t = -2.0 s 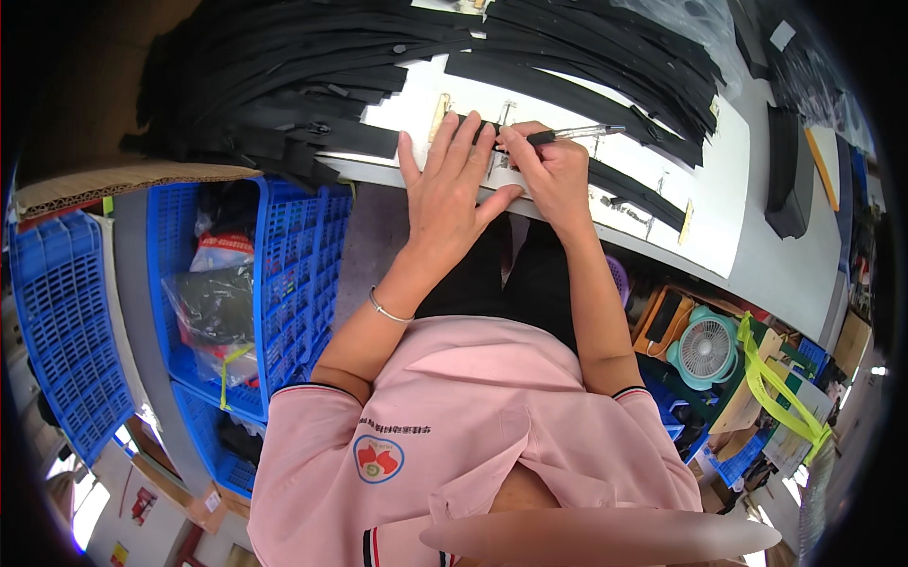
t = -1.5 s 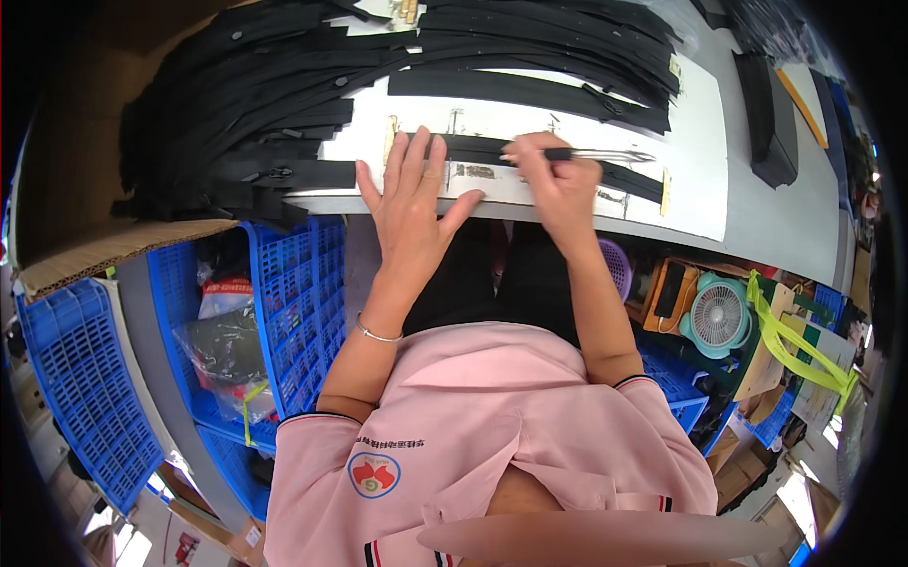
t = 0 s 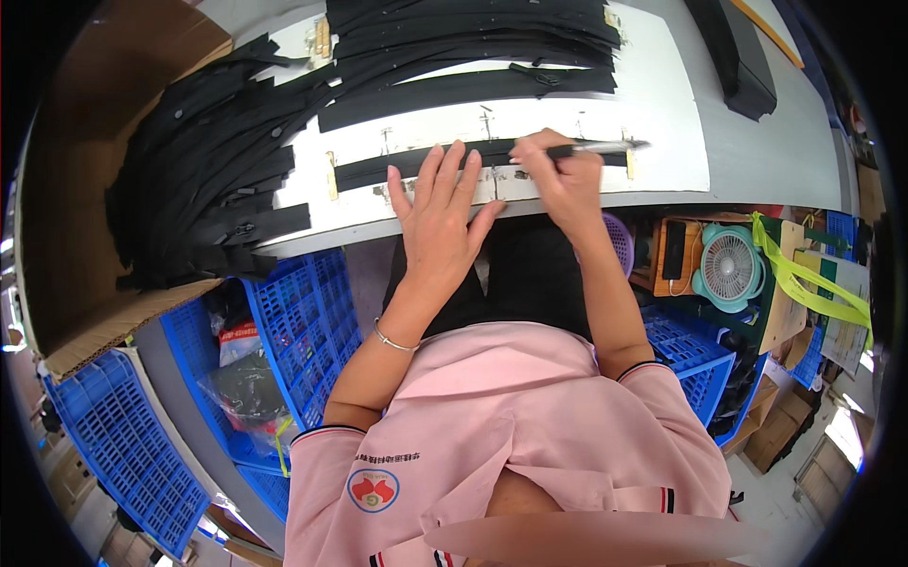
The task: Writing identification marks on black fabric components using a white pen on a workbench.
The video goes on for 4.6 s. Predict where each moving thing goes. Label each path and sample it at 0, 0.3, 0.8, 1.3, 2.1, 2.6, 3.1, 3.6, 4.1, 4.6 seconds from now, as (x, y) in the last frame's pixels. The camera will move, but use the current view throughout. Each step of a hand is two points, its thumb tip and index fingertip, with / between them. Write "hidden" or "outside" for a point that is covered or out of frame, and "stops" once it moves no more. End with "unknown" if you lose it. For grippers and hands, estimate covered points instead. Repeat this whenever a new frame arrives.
pen with black grip: (585, 149) (649, 143) (631, 145) (627, 146) (662, 151) (663, 153) (646, 169) (595, 224) (633, 220) (489, 126)
black zipper strip: (481, 153) (485, 153) (476, 158) (474, 157) (472, 95) stops
black zipper strip: hidden hidden hidden hidden hidden (241, 233) (331, 200) (453, 164) (481, 155) (479, 154)
left hand: (496, 206)/(476, 158) (493, 205)/(472, 161) (568, 160)/(567, 149) (566, 161)/(567, 152) (508, 133)/(507, 95) (290, 237)/(292, 208) (431, 160)/(426, 141) (500, 179)/(501, 146) (405, 207)/(377, 168) (411, 201)/(381, 167)
right hand: (526, 144)/(523, 152) (602, 130)/(595, 133) (587, 134)/(584, 142) (584, 144)/(585, 153) (619, 135)/(610, 138) (616, 135)/(607, 137) (605, 132)/(599, 118) (581, 184)/(591, 156) (625, 174)/(626, 153) (427, 142)/(421, 148)

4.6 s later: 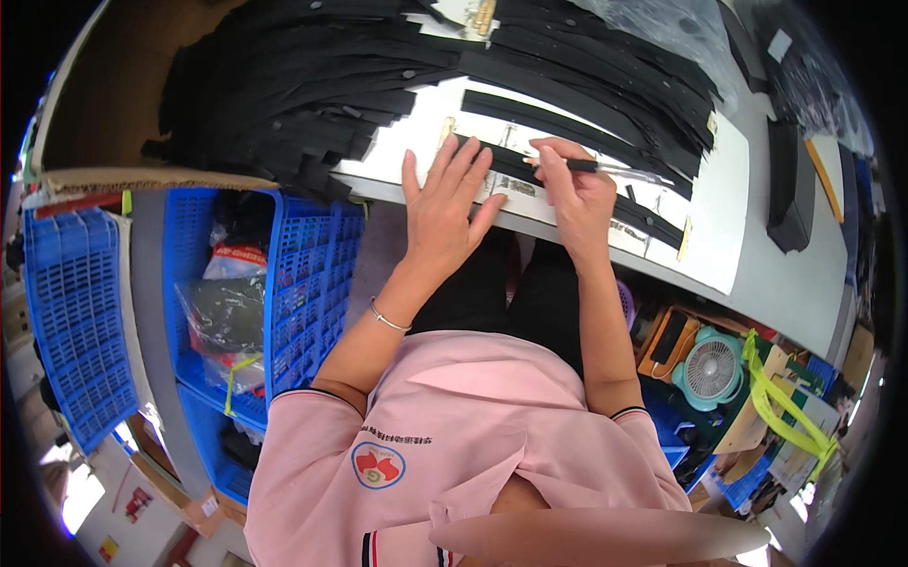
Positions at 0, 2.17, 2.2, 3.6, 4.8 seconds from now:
pen with black grip: (600, 167) (641, 196) (642, 196) (688, 235) (711, 253)
black zipper strip: (575, 186) (598, 186) (599, 187) (633, 202) (590, 169)
left hand: (496, 198)/(485, 155) (563, 230)/(567, 195) (563, 229)/(567, 195) (638, 227)/(643, 215) (623, 223)/(630, 190)
right hand: (544, 155)/(533, 157) (601, 176)/(596, 184) (601, 177)/(597, 185) (660, 213)/(655, 217) (681, 229)/(676, 232)

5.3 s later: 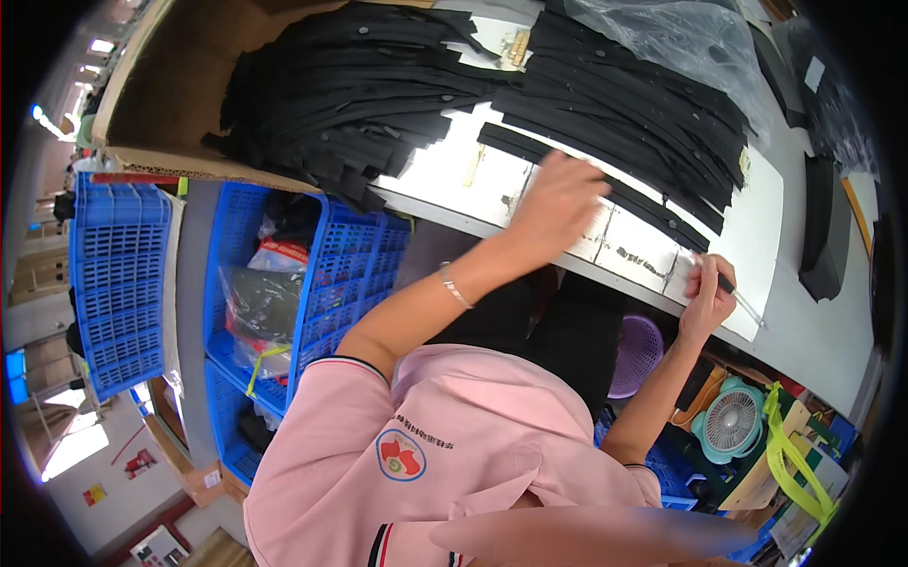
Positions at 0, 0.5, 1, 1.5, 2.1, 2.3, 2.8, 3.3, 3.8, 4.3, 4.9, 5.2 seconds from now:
pen with black grip: (733, 292) (664, 243) (666, 229) (545, 212) (608, 214) (589, 226) (682, 281) (727, 328) (718, 310) (665, 331) (676, 277) (603, 193)
black zipper strip: (607, 186) (599, 179) (604, 168) (597, 169) stops
black zipper strip: hidden hidden hidden hidden (407, 116) (412, 119) (519, 177) (597, 220) (599, 223) (593, 222) (592, 216) (593, 213)
left hand: (590, 204)/(604, 186) (444, 80)/(459, 59) (417, 169)/(440, 127) (469, 173)/(452, 124) (445, 157)/(447, 128) (449, 152)/(454, 140) (498, 179)/(504, 166) (541, 233)/(549, 194) (520, 233)/(521, 188) (509, 231)/(511, 189) (523, 231)/(522, 190) (529, 234)/(521, 185)
right hand: (709, 260)/(704, 253) (651, 219)/(667, 189) (653, 204)/(671, 174) (531, 186)/(534, 156) (563, 192)/(563, 178) (550, 200)/(566, 175) (644, 250)/(650, 233) (702, 293)/(707, 278) (696, 282)/(710, 272) (678, 291)/(690, 282) (638, 229)/(632, 209) (553, 172)/(552, 175)

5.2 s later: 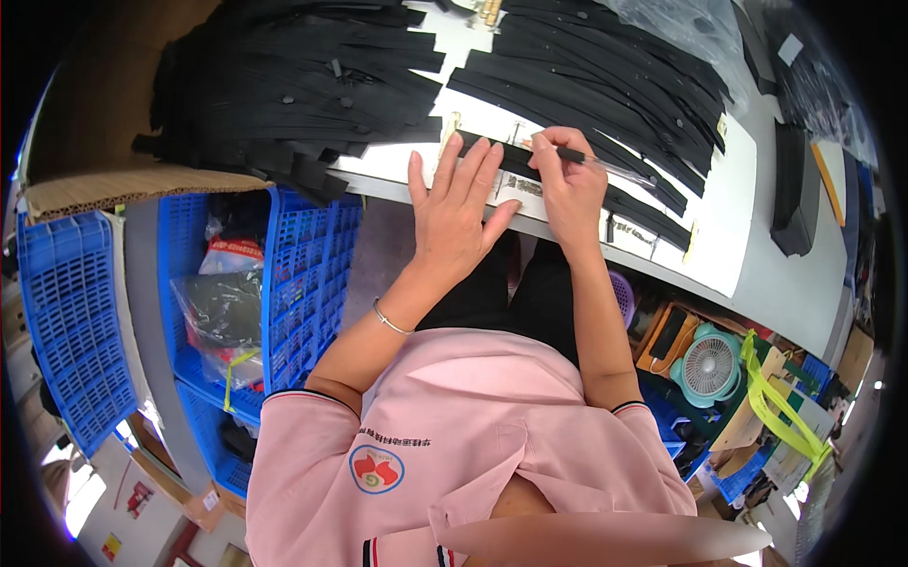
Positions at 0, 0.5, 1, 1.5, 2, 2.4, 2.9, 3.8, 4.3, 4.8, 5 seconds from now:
pen with black grip: (592, 162) (576, 156) (567, 159) (665, 207) (642, 200) (645, 199) (644, 198) (636, 203) (710, 234) (695, 224) (690, 222)
right hand: (538, 139)/(535, 142) (523, 143)/(526, 149) (514, 155)/(515, 167) (617, 175)/(606, 182) (606, 174)/(605, 182) (605, 173)/(606, 180) (610, 174)/(609, 181) (600, 187)/(601, 196) (682, 209)/(671, 214) (671, 202)/(661, 210) (669, 200)/(661, 206)

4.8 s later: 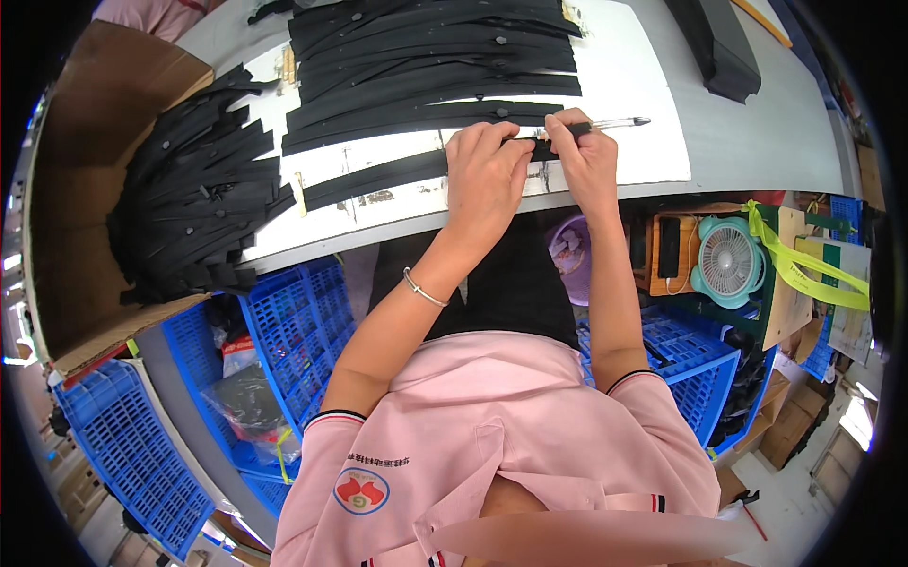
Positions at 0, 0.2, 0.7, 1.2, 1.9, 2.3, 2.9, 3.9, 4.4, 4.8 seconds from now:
pen with black grip: (593, 126) (588, 127) (582, 117) (623, 130) (618, 135) (573, 144) (466, 29) (555, 143) (539, 218) (591, 223)
black zipper strip: (443, 163) (443, 162) (438, 155) (440, 123) (444, 127) (446, 130) hidden hidden hidden hidden
black zipper strip: hidden hidden hidden hidden hidden hidden (326, 199) (357, 184) (401, 176) (444, 163)
pile of black zipper strips: (428, 60) (428, 60) (428, 60) (428, 60) (428, 60) (434, 55) (414, 4) outside stops
left hand: (528, 157)/(529, 145) (527, 157)/(529, 145) (525, 153)/(526, 144) (476, 133)/(490, 97) (261, 223)/(256, 190) (321, 188)/(323, 169) (448, 198)/(448, 173) (467, 170)/(467, 138) (438, 195)/(419, 151) (400, 218)/(366, 182)
right hand: (551, 120)/(550, 134) (548, 119)/(549, 130) (545, 127)/(545, 137) (577, 121)/(572, 129) (567, 114)/(556, 108) (535, 123)/(533, 100) (437, 23)/outside (497, 119)/(489, 87) (516, 187)/(520, 154) (576, 178)/(582, 153)

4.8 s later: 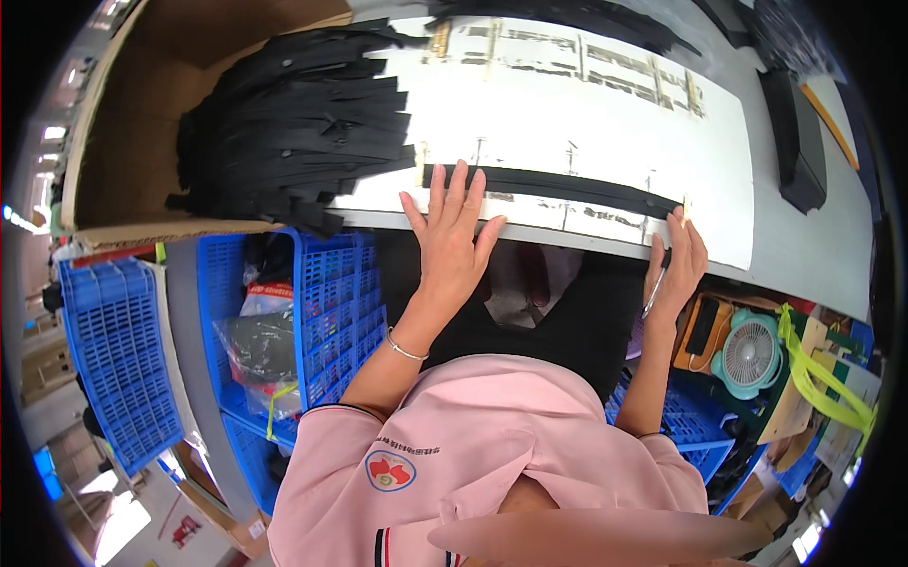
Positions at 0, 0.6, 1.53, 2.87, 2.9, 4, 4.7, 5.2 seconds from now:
pen with black grip: (658, 281) (663, 261) (543, 163) (630, 181) (634, 179) (617, 178) (698, 200) (682, 199)
left hand: (499, 222)/(480, 177) (488, 211)/(460, 166) (497, 210)/(465, 164) (484, 209)/(457, 166) (484, 209)/(457, 166) (550, 222)/(548, 187) (563, 220)/(564, 188) (625, 209)/(627, 194)
right hand: (656, 237)/(669, 218) (646, 214)/(651, 189) (493, 155)/(497, 157) (560, 164)/(553, 170) (575, 162)/(568, 169) (576, 172)/(575, 185) (664, 179)/(652, 193) (651, 181)/(646, 193)

